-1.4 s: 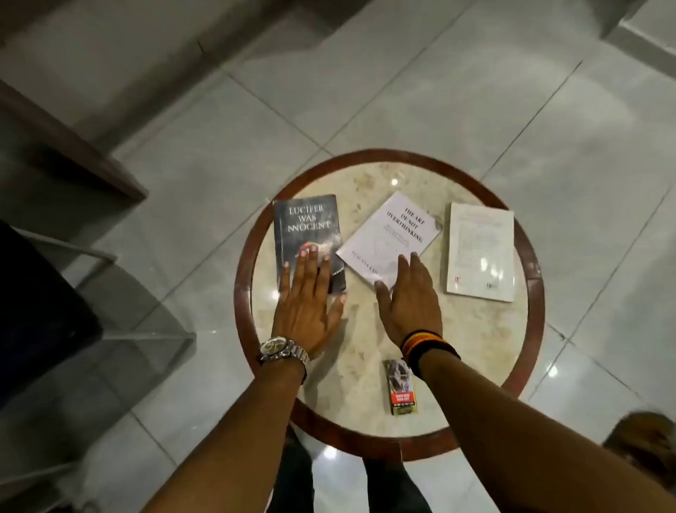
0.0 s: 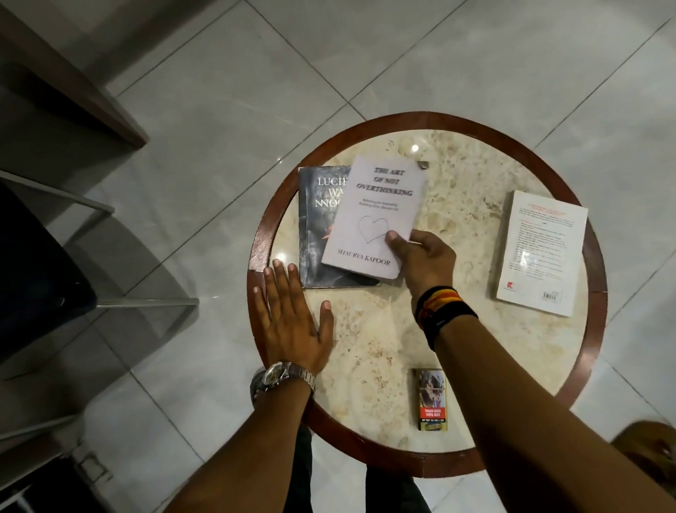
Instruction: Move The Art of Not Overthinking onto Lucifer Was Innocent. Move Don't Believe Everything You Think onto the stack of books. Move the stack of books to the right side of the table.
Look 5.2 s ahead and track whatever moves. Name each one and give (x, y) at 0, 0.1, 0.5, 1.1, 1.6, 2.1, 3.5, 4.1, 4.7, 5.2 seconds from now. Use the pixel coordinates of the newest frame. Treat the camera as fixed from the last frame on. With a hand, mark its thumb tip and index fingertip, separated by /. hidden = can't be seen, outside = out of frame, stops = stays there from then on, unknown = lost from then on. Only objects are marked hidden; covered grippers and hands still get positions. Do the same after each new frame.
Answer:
lavender book The Art of Not Overthinking: (375, 217) (353, 221) (341, 228) (340, 228) (340, 228) (340, 228) hidden hidden hidden hidden
dark book Lucifer Was Innocent: (336, 226) (336, 226) (336, 226) (336, 226) (336, 226) (336, 226) hidden hidden (435, 177) (456, 178)
white book Don't Believe Everything You Think: (542, 253) (542, 253) (542, 253) (544, 251) (515, 181) (383, 207) (338, 229) (350, 234) (439, 207) (461, 211)
left hand: (323, 302)/(287, 266) (324, 301)/(287, 265) (323, 300)/(287, 266) (323, 303)/(286, 267) (322, 302)/(286, 266) (322, 302)/(286, 266) (311, 302)/(281, 264) (318, 216)/(319, 227) (405, 204)/(379, 173) (432, 197)/(402, 174)
right hand: (389, 238)/(399, 240) (369, 239)/(380, 240) (366, 243)/(378, 240) (499, 258)/(566, 274) (503, 218)/(524, 196) (385, 230)/(399, 191) (365, 239)/(387, 235) (367, 231)/(375, 241) (458, 208)/(479, 186) (488, 204)/(491, 188)

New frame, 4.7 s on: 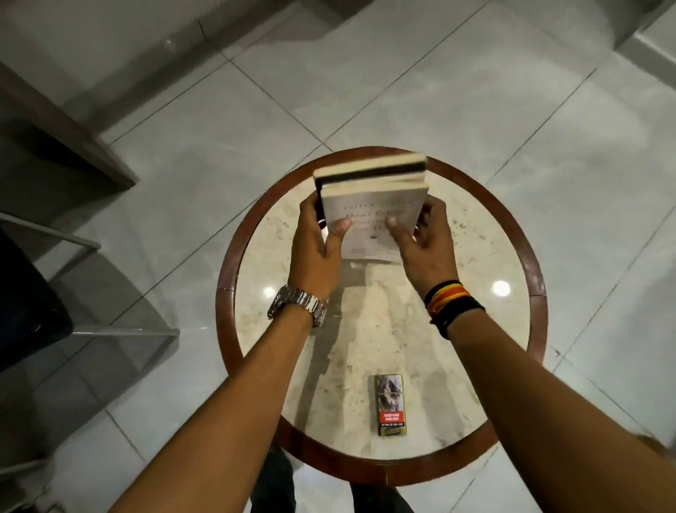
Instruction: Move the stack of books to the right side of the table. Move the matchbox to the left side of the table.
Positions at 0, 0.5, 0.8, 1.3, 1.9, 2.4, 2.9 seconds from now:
dark book Lucifer Was Innocent: (371, 196) (390, 196) (442, 223) (463, 243) stops
white book Don't Believe Everything You Think: (374, 220) (395, 223) (447, 235) (468, 247) stops
small matchbox with red label: (390, 404) (390, 404) (390, 404) (390, 404) (390, 404) (381, 398) (294, 248)
left hand: (346, 219)/(324, 194) (370, 213)/(345, 195) (425, 216)/(402, 211) (446, 227)/(427, 228) (350, 268)/(334, 247) (281, 316)/(263, 286) (269, 303)/(249, 277)
right hand: (390, 220)/(409, 202) (416, 216)/(422, 204) (469, 220)/(465, 227) (493, 230)/(493, 235) (468, 266)/(480, 249) (363, 422)/(396, 393) (271, 267)/(310, 244)

